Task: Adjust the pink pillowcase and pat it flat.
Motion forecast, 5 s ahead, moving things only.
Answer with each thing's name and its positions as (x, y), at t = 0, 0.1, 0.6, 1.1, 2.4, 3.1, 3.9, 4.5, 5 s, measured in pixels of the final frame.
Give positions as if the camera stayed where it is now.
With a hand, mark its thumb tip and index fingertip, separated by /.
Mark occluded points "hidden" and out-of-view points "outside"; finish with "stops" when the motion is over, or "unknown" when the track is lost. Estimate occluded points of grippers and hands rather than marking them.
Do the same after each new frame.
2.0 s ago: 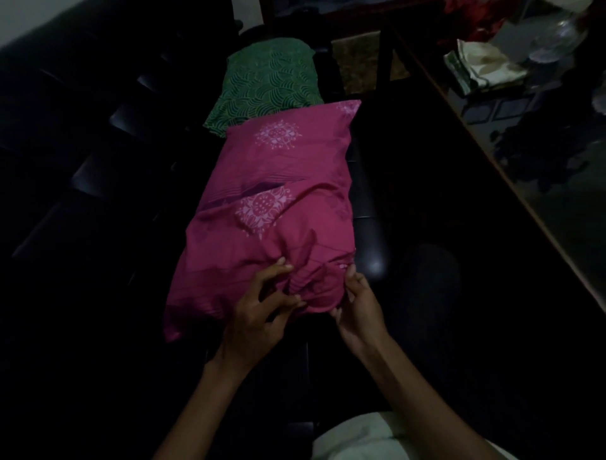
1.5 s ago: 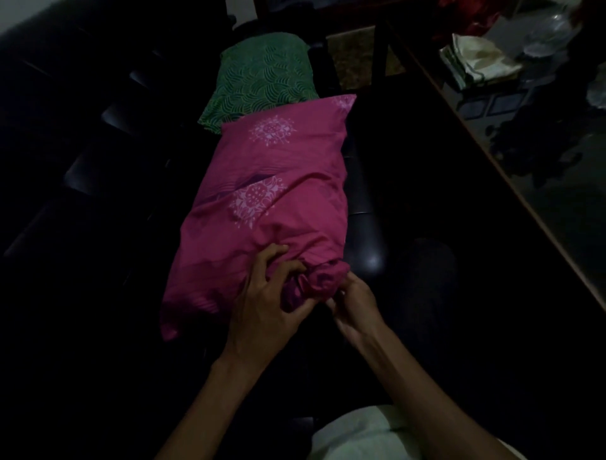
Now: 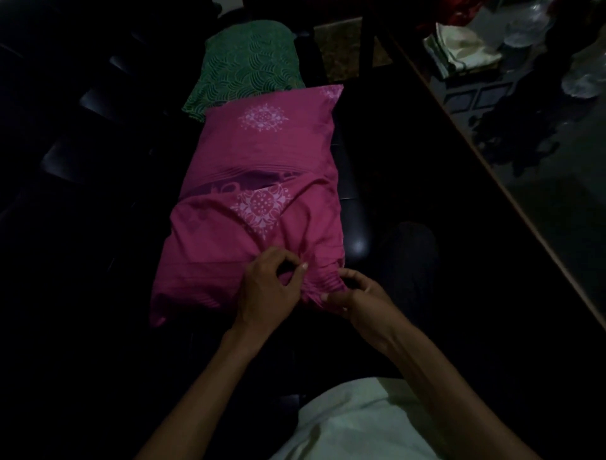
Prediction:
pink patterned pillow: (258, 194) (258, 196) (257, 197) (264, 192) (277, 191) (271, 192) (282, 195) (282, 187) (277, 194)
left hand: (300, 263)/(295, 267) (302, 273)/(298, 272) (282, 244)/(282, 236) (245, 160)/(239, 169) (322, 152)/(295, 167) (261, 164)/(247, 176) (228, 194)/(222, 209) (230, 178)/(223, 183) (214, 200)/(208, 202)
right hand: (321, 302)/(325, 275) (324, 304)/(327, 277) (318, 281)/(329, 281) (329, 279)/(336, 278) (353, 284)/(362, 277) (368, 254)/(368, 245) (358, 201)/(361, 173) (306, 199)/(313, 175) (298, 163)/(304, 160)

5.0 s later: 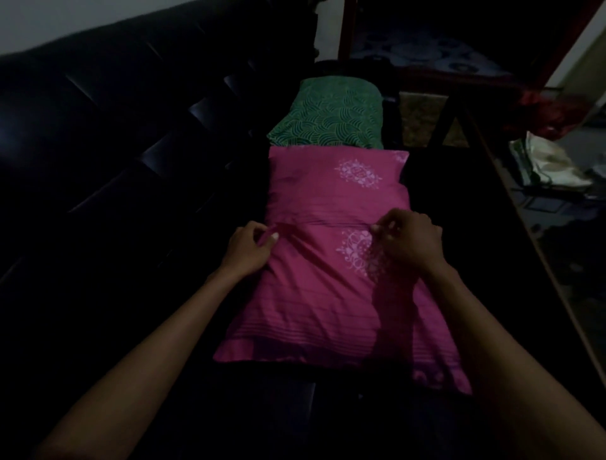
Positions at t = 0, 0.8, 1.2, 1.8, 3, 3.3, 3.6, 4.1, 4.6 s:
pink patterned pillow: (339, 251) (337, 246) (337, 249) (357, 257) (284, 223) (328, 265) (337, 285) (338, 289) (334, 287)
left hand: (276, 235)/(268, 233) (272, 218)/(270, 226) (276, 225)/(272, 228) (352, 223)/(328, 211) (287, 207)/(271, 170) (293, 236)/(282, 221) (267, 271)/(266, 290) (309, 230)/(299, 210) (338, 213)/(319, 191)
right hand: (371, 230)/(377, 228) (401, 203)/(409, 213) (419, 215)/(416, 224) (432, 227)/(421, 237) (347, 236)/(357, 242) (393, 233)/(401, 235) (369, 238)/(384, 221) (348, 234)/(367, 212) (361, 234)/(389, 223)

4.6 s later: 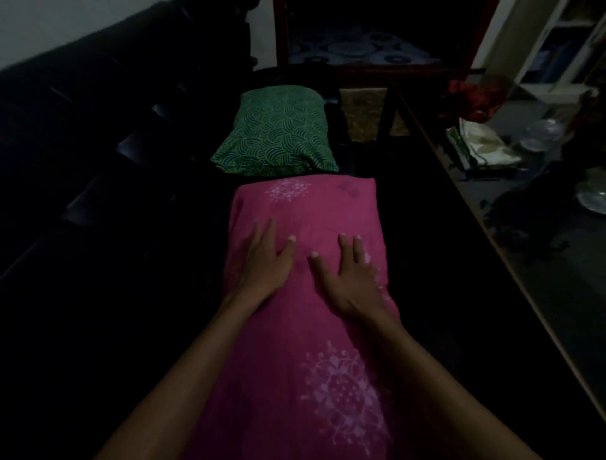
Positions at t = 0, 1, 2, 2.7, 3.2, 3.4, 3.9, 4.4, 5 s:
pink patterned pillow: (305, 304) (271, 304) (271, 304) (258, 312) (257, 308) (257, 313) (264, 319) (269, 325) (276, 322)
left hand: (290, 236)/(268, 216) (307, 229)/(295, 207) (306, 228)/(294, 207) (355, 287)/(342, 243) (295, 282)/(270, 248) (299, 288)/(275, 253) (267, 323)/(244, 281) (215, 318)/(192, 294) (172, 347)/(155, 343)
right hand: (315, 255)/(343, 236) (352, 224)/(362, 216) (337, 304)/(355, 283) (291, 389)/(332, 366) (274, 373)/(321, 344) (271, 419)/(312, 375) (254, 273)/(279, 236) (237, 293)/(240, 257) (208, 299)/(209, 269)

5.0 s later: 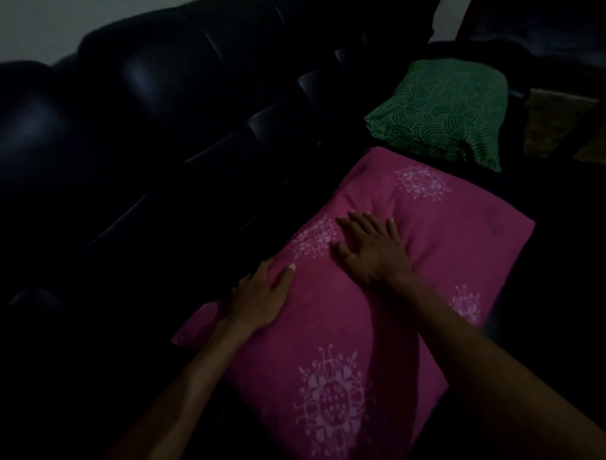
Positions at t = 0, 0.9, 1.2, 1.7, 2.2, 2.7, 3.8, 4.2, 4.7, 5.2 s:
pink patterned pillow: (369, 294) (373, 291) (373, 291) (373, 291) (373, 291) (360, 292) (345, 316) (300, 378) (279, 396) (255, 373)
left hand: (294, 265)/(275, 256) (314, 264)/(297, 241) (354, 206)/(339, 194) (355, 217)/(341, 201) (355, 220)/(342, 207) (413, 262)/(389, 225) (341, 338)/(297, 316) (283, 404)/(213, 395) (254, 419)/(175, 420) (368, 278)/(298, 265)
right hand: (334, 240)/(341, 215) (357, 219)/(363, 195) (358, 205)/(359, 186) (359, 174)/(363, 169) (414, 216)/(422, 193) (428, 238)/(441, 207) (379, 266)/(376, 223) (331, 329)/(320, 270) (305, 356)/(301, 281) (456, 194)/(419, 164)

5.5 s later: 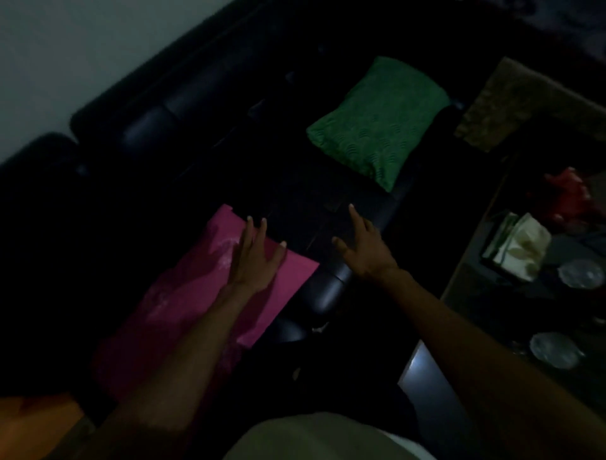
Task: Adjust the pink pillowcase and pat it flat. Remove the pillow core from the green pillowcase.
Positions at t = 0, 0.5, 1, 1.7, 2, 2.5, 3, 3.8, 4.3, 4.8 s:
green patterned pillowcase: (382, 119) (382, 119) (382, 119) (382, 119) (376, 120) (382, 118) (409, 95) (365, 100) (386, 119) (383, 117)
left hand: (284, 243)/(262, 219) (400, 196)/(384, 176) (446, 140)/(439, 122) (399, 131)/(399, 114) (400, 129)/(403, 110) (406, 108)/(409, 93) (417, 51)/(413, 43) (387, 106)/(387, 91) (400, 122)/(404, 107) (370, 128)/(366, 126)
right hand: (335, 240)/(354, 206) (445, 212)/(462, 192) (493, 163)/(509, 150) (405, 128)/(415, 134) (404, 128)/(412, 135) (413, 115)/(415, 113) (391, 77)/(407, 57) (384, 124)/(387, 128) (404, 127)/(416, 137) (391, 136)/(395, 144)

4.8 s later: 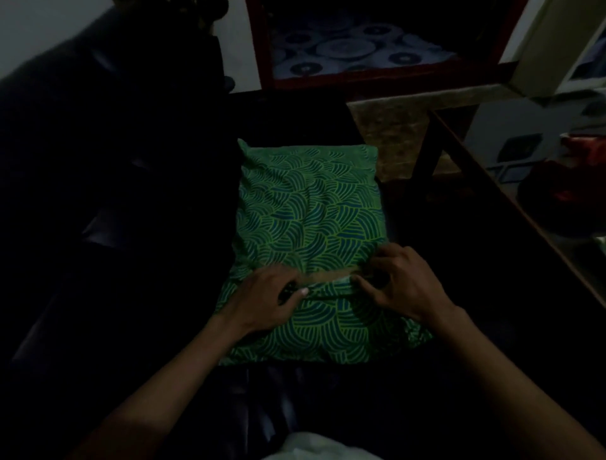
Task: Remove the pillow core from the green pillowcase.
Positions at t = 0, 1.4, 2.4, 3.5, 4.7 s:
green patterned pillowcase: (311, 251) (314, 241) (314, 246) (326, 237) (324, 241)
beige pillow core: (327, 276) (266, 276) (288, 250) (305, 244) (318, 250)
left hand: (305, 286)/(294, 288) (247, 307)/(245, 301) (212, 333)/(239, 318) (294, 236)/(277, 231) (329, 280)/(330, 254)
right hand: (355, 276)/(371, 281) (277, 266)/(282, 260) (310, 242)/(306, 235) (315, 305)/(331, 274) (364, 296)/(363, 280)

